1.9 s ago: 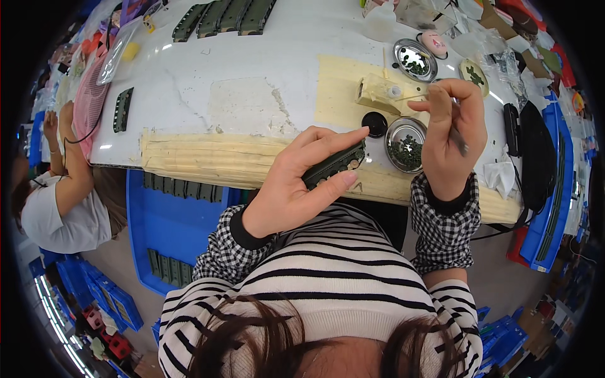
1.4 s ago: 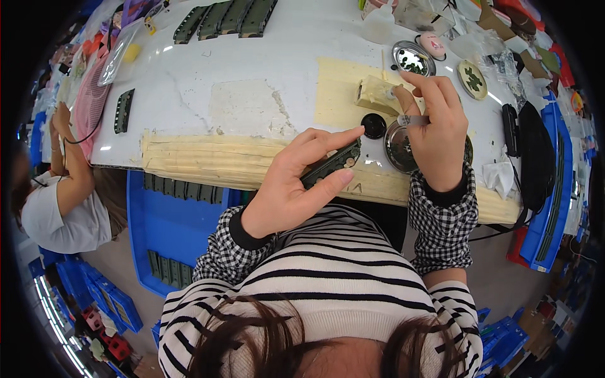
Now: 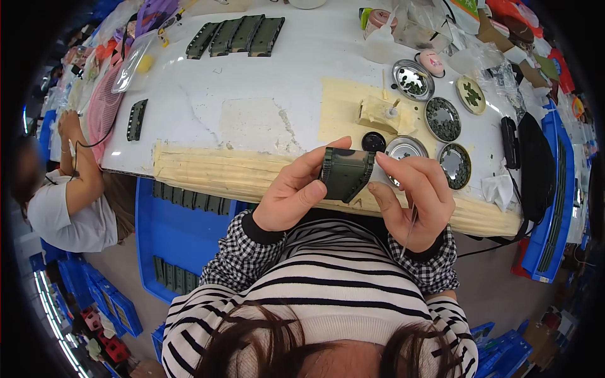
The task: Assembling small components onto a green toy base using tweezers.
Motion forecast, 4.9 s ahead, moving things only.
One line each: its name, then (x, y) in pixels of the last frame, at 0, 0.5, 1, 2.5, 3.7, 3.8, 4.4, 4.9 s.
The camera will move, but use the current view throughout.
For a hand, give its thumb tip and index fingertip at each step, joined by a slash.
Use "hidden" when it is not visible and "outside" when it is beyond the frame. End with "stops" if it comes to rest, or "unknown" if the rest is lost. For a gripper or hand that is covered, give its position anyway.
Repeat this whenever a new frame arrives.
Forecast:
green toy tank base: (347, 174) (269, 106) (264, 111) (260, 116) stops
green toy tank base: (266, 36) (266, 36) (266, 36) (270, 31) (322, 167) (342, 184) (354, 191) (352, 183)
metal tweezers: (408, 215) (548, 245) (560, 298) (483, 236) (454, 174) (451, 184) (430, 187) (425, 191)
left hand: (319, 180)/(335, 134) (280, 119)/(262, 81) (273, 116)/(237, 80) (284, 29)/(255, 33) (314, 155)/(331, 138) (334, 164)/(351, 179) (346, 160)/(356, 190) (343, 160)/(362, 181)
right hand: (371, 187)/(383, 155) (548, 350)/(549, 340) outside (552, 283)/(482, 223) (430, 163)/(422, 161) (426, 173)/(410, 168) (406, 179)/(387, 171) (396, 181)/(379, 166)

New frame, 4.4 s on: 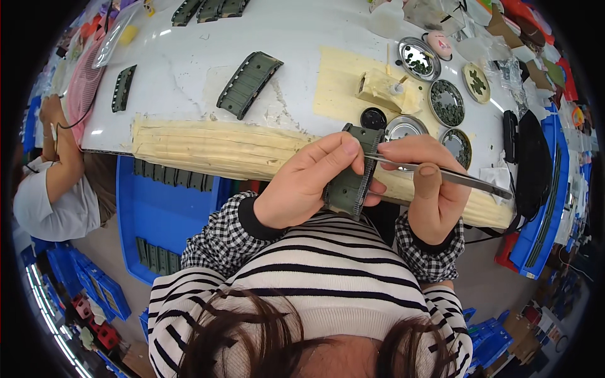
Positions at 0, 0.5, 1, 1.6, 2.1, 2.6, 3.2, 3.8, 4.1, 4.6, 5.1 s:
green toy tank base: (353, 171) (352, 162) (346, 151) (309, 131) (300, 134) (312, 134) (312, 135) (310, 134) (308, 135) (316, 137) (320, 141)
metal tweezers: (440, 174) (435, 178) (434, 173) (440, 141) (423, 135) (428, 178) (422, 182) (417, 188) (413, 194) (411, 208) (408, 215)
left hand: (345, 135)/(353, 169) (341, 135)/(361, 160) (342, 138)/(363, 149) (318, 136)/(290, 76) (309, 135)/(312, 97) (311, 122)/(314, 97) (311, 123)/(317, 99) (311, 125)/(307, 98) (312, 127)/(303, 97) (311, 127)/(316, 97) (314, 133)/(323, 103)
right hand: (414, 162)/(392, 152) (404, 164)/(384, 145) (411, 159)/(383, 143) (417, 122)/(400, 118) (401, 119)/(388, 116) (411, 166)/(382, 154) (391, 168)/(374, 155) (379, 168)/(370, 153) (375, 171)/(369, 155) (371, 192)/(369, 165) (371, 196)/(369, 175)

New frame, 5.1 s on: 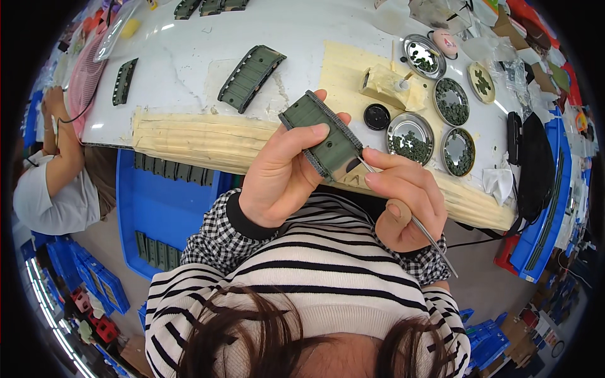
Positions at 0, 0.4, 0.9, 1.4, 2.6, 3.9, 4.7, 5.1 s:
green toy tank base: (322, 136) (324, 134) (328, 137) (326, 134) (332, 147) (361, 164) (336, 141) (332, 134)
metal tweezers: (411, 215) (413, 212) (415, 214) (414, 213) (450, 151) (400, 211) (433, 145) (426, 138)
left hand: (317, 129)/(327, 98) (319, 126)/(320, 93) (324, 126)/(321, 94) (323, 127)/(316, 92) (331, 135)/(340, 112) (352, 118)/(371, 147) (330, 143)/(337, 88) unknown
right hand: (373, 194)/(372, 173) (381, 191)/(377, 166) (384, 199)/(383, 166) (385, 190)/(382, 162) (429, 135)/(422, 132) (379, 177)/(370, 159) (409, 126)/(398, 123) (409, 121)/(396, 119)

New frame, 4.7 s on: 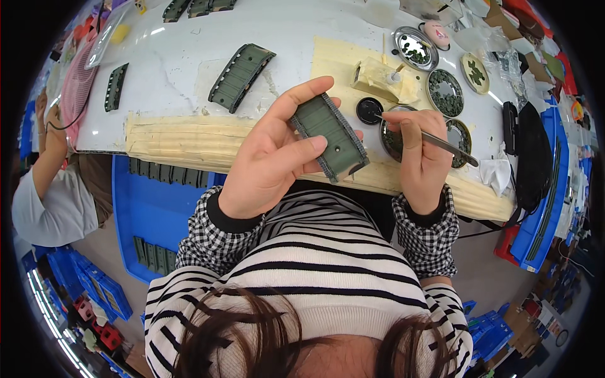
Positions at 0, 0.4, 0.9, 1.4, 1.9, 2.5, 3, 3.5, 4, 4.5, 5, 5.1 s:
green toy tank base: (328, 137) (324, 130) (319, 122) (326, 118) (324, 118) (327, 119) (331, 109) (310, 59) (317, 64) (357, 116) (338, 107) (338, 107)
metal tweezers: (427, 137) (420, 131) (437, 180) (414, 191) (406, 201) (402, 210) (429, 197) (442, 194) (440, 199) (443, 217) (444, 207) (442, 204)
right hand: (402, 119)/(391, 116) (402, 114)/(389, 112) (411, 159)/(394, 148) (379, 177)/(366, 158) (366, 184)/(360, 160) (357, 201)/(356, 167) (432, 215)/(399, 164) (452, 209)/(406, 158) (443, 213)/(401, 158) (388, 220)/(400, 162) (430, 202)/(400, 160) (428, 200)/(397, 158)

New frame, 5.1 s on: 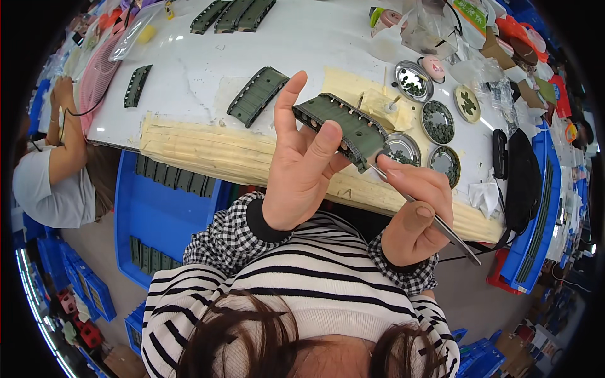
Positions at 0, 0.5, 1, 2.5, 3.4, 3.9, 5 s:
green toy tank base: (342, 129) (340, 129) (339, 128) (349, 108) (354, 125) (351, 129) (346, 119)
metal tweezers: (426, 211) (425, 208) (423, 208) (427, 204) (409, 210) (407, 213) (417, 199)
right hand: (414, 206)/(389, 173) (410, 202)/(389, 170) (407, 198)/(386, 170) (420, 214)/(399, 165) (385, 183)/(380, 156) (384, 183)/(379, 159) (368, 172)/(379, 137)

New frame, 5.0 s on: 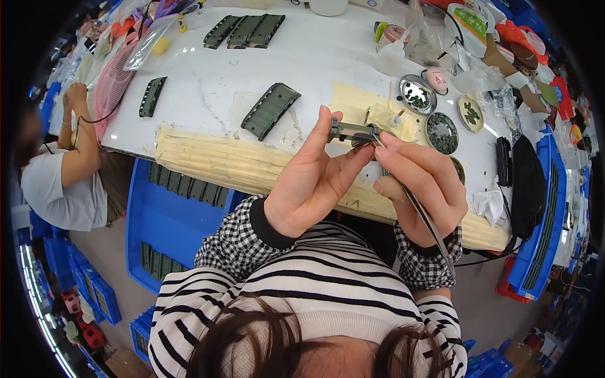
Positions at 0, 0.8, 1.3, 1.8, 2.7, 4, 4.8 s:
green toy tank base: (354, 133) (351, 135) (336, 144) (337, 167) (350, 172) (339, 178) (347, 174)
metal tweezers: (419, 206) (411, 212) (455, 176) (397, 179) (419, 147) (421, 148) (445, 136)
left hand: (319, 111)/(346, 118) (315, 111)/(341, 113) (287, 120)/(321, 108) (301, 136)/(350, 148) (321, 154)/(372, 168) (329, 182)/(359, 166) (348, 181)/(351, 150)
right hand: (373, 182)/(383, 149) (373, 183)/(376, 155) (433, 147)/(435, 136) (367, 176)/(370, 146) (404, 121)/(409, 112) (412, 122)/(418, 107) (444, 136)/(444, 129)

